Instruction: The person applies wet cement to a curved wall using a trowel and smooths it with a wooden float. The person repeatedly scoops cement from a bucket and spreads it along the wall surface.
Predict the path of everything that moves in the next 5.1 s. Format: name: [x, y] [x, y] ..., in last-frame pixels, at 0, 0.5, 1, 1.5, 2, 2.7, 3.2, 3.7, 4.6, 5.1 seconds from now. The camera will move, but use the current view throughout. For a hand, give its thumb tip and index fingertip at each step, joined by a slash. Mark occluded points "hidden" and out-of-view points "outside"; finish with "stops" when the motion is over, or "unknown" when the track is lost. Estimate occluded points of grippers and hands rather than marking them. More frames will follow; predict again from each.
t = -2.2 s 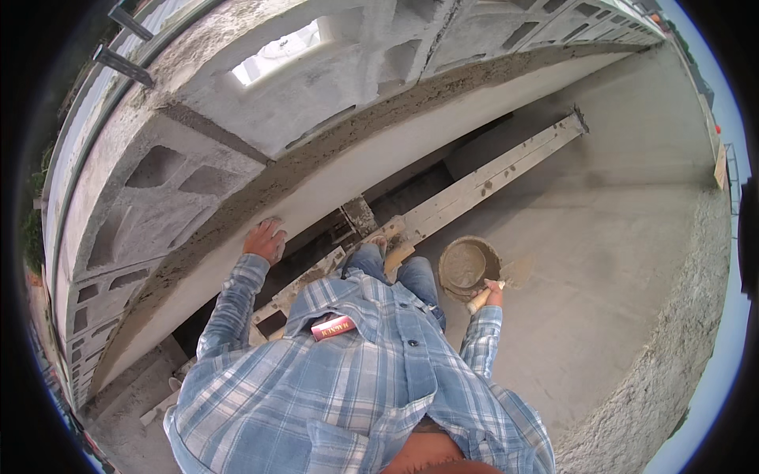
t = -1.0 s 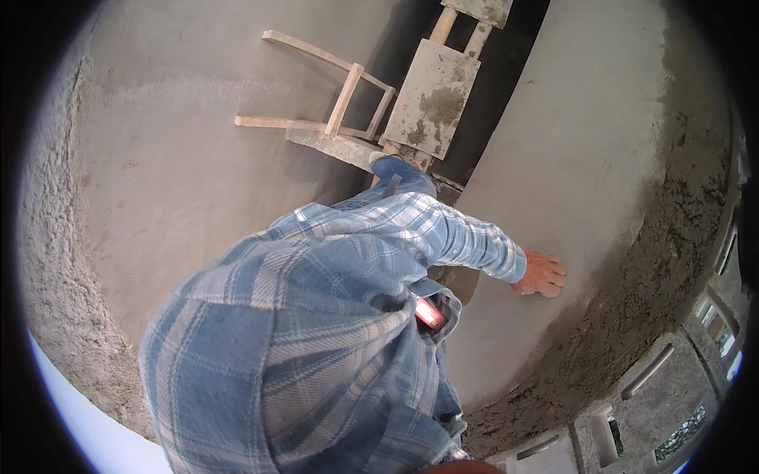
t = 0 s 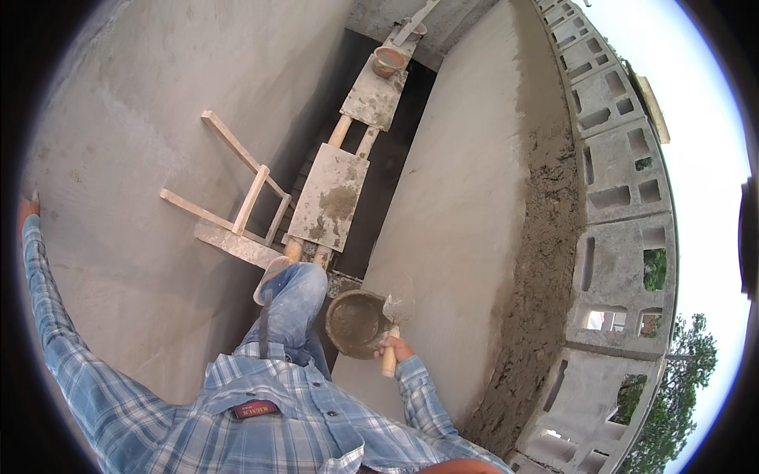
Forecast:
mortar-coated bucket with wire handle: [359, 324] [355, 310] [344, 257] [307, 218] [311, 221] [321, 231] [333, 231] [337, 239] [342, 248] [327, 240]
pointed trowel with wooden handle: [393, 324] [406, 295] [412, 247] [385, 197] [392, 198] [399, 174] [328, 250] [336, 259] [406, 296] [493, 397]
left hand: [63, 179]/[44, 173] [241, 223]/[225, 210] [215, 238]/[200, 225] [118, 126]/[114, 122] [314, 181]/[312, 196] [315, 196]/[316, 198] [335, 172]/[339, 190] [345, 179]/[351, 201] [346, 180]/[354, 203] [330, 181]/[338, 199]
right hand: [381, 340]/[381, 338] [387, 325]/[390, 319] [385, 275]/[392, 271] [352, 215]/[359, 214] [352, 205]/[358, 205] [356, 226]/[384, 224] [338, 281]/[347, 266] [313, 293]/[326, 287] [369, 350]/[389, 347] [435, 397]/[457, 413]

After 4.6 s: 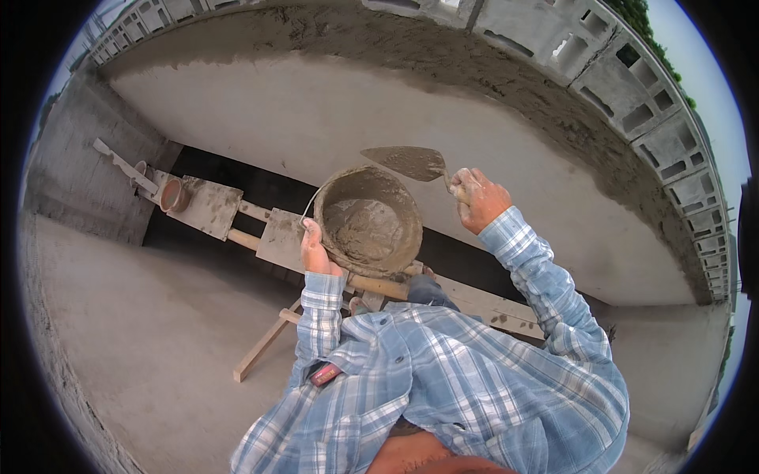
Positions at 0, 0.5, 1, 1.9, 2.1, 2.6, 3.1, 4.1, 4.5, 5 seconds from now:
mortar-coated bucket with wire handle: [368, 222] [359, 237] [359, 236] [377, 223] [379, 220] [383, 213] [386, 214] [366, 220] [353, 229] [339, 245]
pointed trowel with wooden handle: [415, 165] [513, 100] [432, 168] [380, 237] [389, 221] [447, 89] [408, 201] [467, 55] [485, 33] [465, 46]
left hand: [305, 217]/[325, 211] [305, 233]/[320, 226] [308, 231]/[323, 225] [320, 212]/[337, 206] [316, 207]/[336, 200] [319, 204]/[340, 195] [321, 197]/[340, 189] [311, 220]/[326, 213] [304, 237]/[315, 230] [294, 259]/[302, 252]
right hand: [462, 200]/[460, 182] [508, 148]/[524, 132] [478, 189]/[472, 173] [413, 250]/[415, 240] [425, 238]/[428, 230] [499, 97]/[501, 109] [444, 209]/[445, 202] [506, 69]/[506, 74] [525, 54]/[530, 40] [493, 64]/[492, 70]

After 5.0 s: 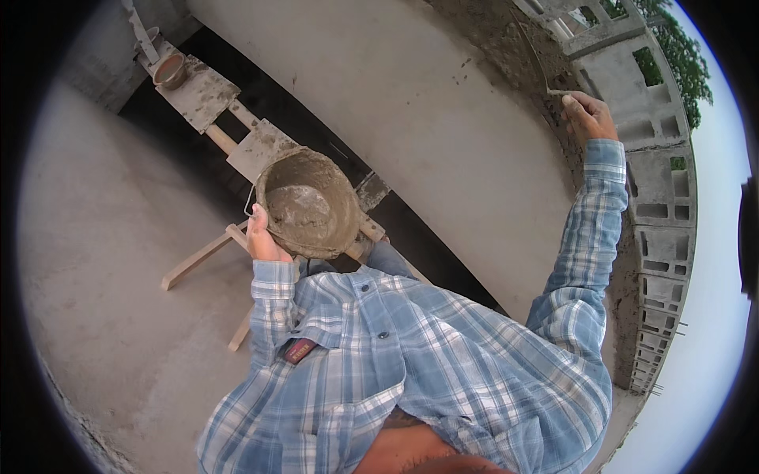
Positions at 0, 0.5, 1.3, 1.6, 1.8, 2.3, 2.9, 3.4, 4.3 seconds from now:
mortar-coated bucket with wire handle: [307, 203] [309, 200] [308, 199] [333, 195] [339, 185] [324, 191] [304, 203] [288, 214] [277, 222]
pointed trowel with wooden handle: [540, 69] [555, 77] [480, 65] [367, 177] [366, 188] [546, 22] [567, 45] [505, 57] [581, 56]
left hand: [256, 202]/[268, 195] [252, 201]/[267, 193] [260, 188]/[273, 180] [284, 171]/[299, 164] [282, 165]/[300, 160] [270, 182]/[284, 176] [247, 207]/[260, 198] [234, 225]/[245, 217] [227, 232]/[239, 224]
right hand: [556, 103]/[551, 106] [581, 114]/[579, 113] [525, 110]/[527, 98] [401, 193]/[406, 185] [404, 212]/[410, 202] [575, 66]/[569, 73] [597, 84]/[603, 77] [545, 77]/[538, 83] [605, 96]/[616, 90]

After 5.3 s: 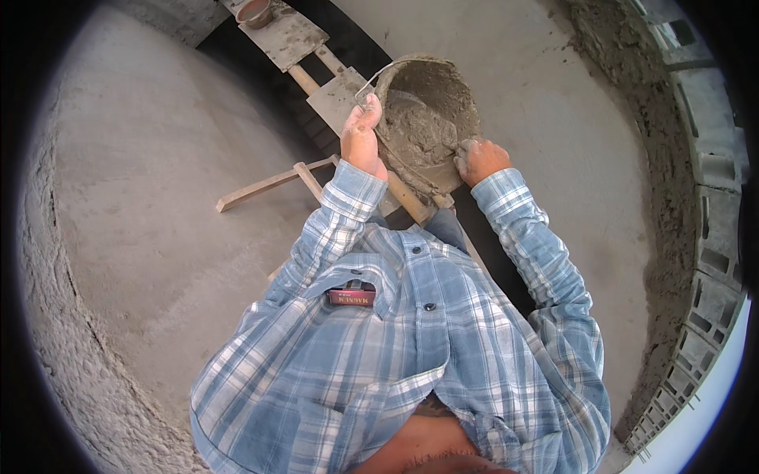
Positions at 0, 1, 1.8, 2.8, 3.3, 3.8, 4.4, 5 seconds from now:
mortar-coated bucket with wire handle: [425, 126] [324, 164] [317, 166] [346, 155] [347, 161] [339, 155] [371, 125] [401, 99]
pointed trowel with wooden handle: [429, 134] outside outside [570, 16] [623, 37] [643, 42] [454, 93] [434, 107]
left hand: [370, 96]/[384, 91] [271, 167]/[286, 160] [268, 178]/[283, 170] [285, 159]/[301, 154] [290, 158]/[304, 155] [289, 155]/[301, 150] [312, 106]/[332, 106] [331, 79]/[355, 73]
right hand: [464, 158]/[470, 152] [619, 35]/[618, 47] [686, 63]/[685, 59] [595, 47]/[595, 52] [638, 78]/[630, 78] [678, 121]/[682, 114] [501, 94]/[506, 86] [475, 140]/[484, 129]

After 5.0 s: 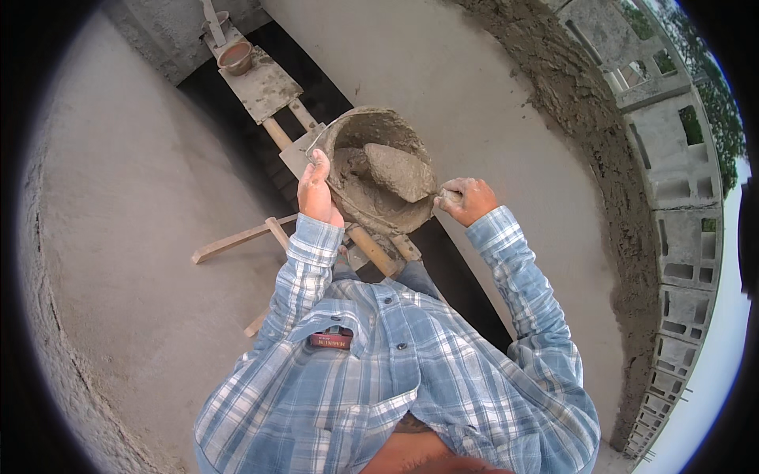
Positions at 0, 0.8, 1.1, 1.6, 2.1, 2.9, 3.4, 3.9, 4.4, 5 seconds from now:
mortar-coated bucket with wire handle: [377, 169] [278, 247] [272, 250] [284, 238] [328, 216] [376, 165] [293, 203] [252, 266] [262, 255] [265, 246]
pointed trowel with wooden handle: [404, 174] [498, 49] [543, 51] [506, 18] [429, 159] [410, 166] [475, 13] [496, 23] [537, 5] [448, 55]
left hand: [317, 149]/[337, 143] [234, 254]/[245, 251] [229, 265]/[240, 261] [235, 249]/[247, 243] [281, 200]/[292, 210] [311, 142]/[326, 138] [238, 216]/[252, 207] [210, 289]/[222, 281] [218, 279]/[230, 274] [221, 255]/[235, 249]
right hand: [441, 203]/[448, 192] [530, 70]/[536, 74] [568, 80]/[568, 86] [561, 62]/[548, 70] [472, 177]/[477, 165] [443, 197]/[451, 188] [514, 40]/[510, 55] [518, 42]/[528, 57] [574, 46]/[587, 42] [504, 91]/[510, 86]

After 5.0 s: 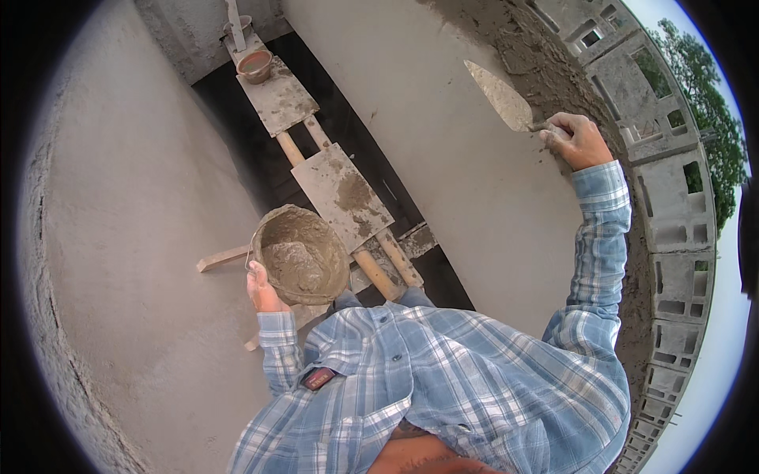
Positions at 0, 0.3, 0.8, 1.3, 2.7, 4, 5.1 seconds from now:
mortar-coated bucket with wire handle: [299, 255] [344, 241] [370, 207] [285, 260] [263, 300] [272, 295] [275, 292]
pointed trowel with wooden handle: [506, 102] [387, 216] [399, 197] [479, 16] [475, 7] [471, 38] [583, 51]
left hand: [252, 258]/[265, 254] [293, 222]/[306, 219] [301, 198]/[320, 187] [234, 276]/[243, 268] [223, 322]/[232, 314] [227, 318]/[239, 315] [231, 314]/[241, 312]
right hand: [549, 140]/[552, 135] [416, 237]/[420, 223] [438, 228]/[444, 216] [524, 49]/[518, 60] [529, 25]/[524, 35] [519, 64]/[514, 73] [607, 92]/[618, 88]

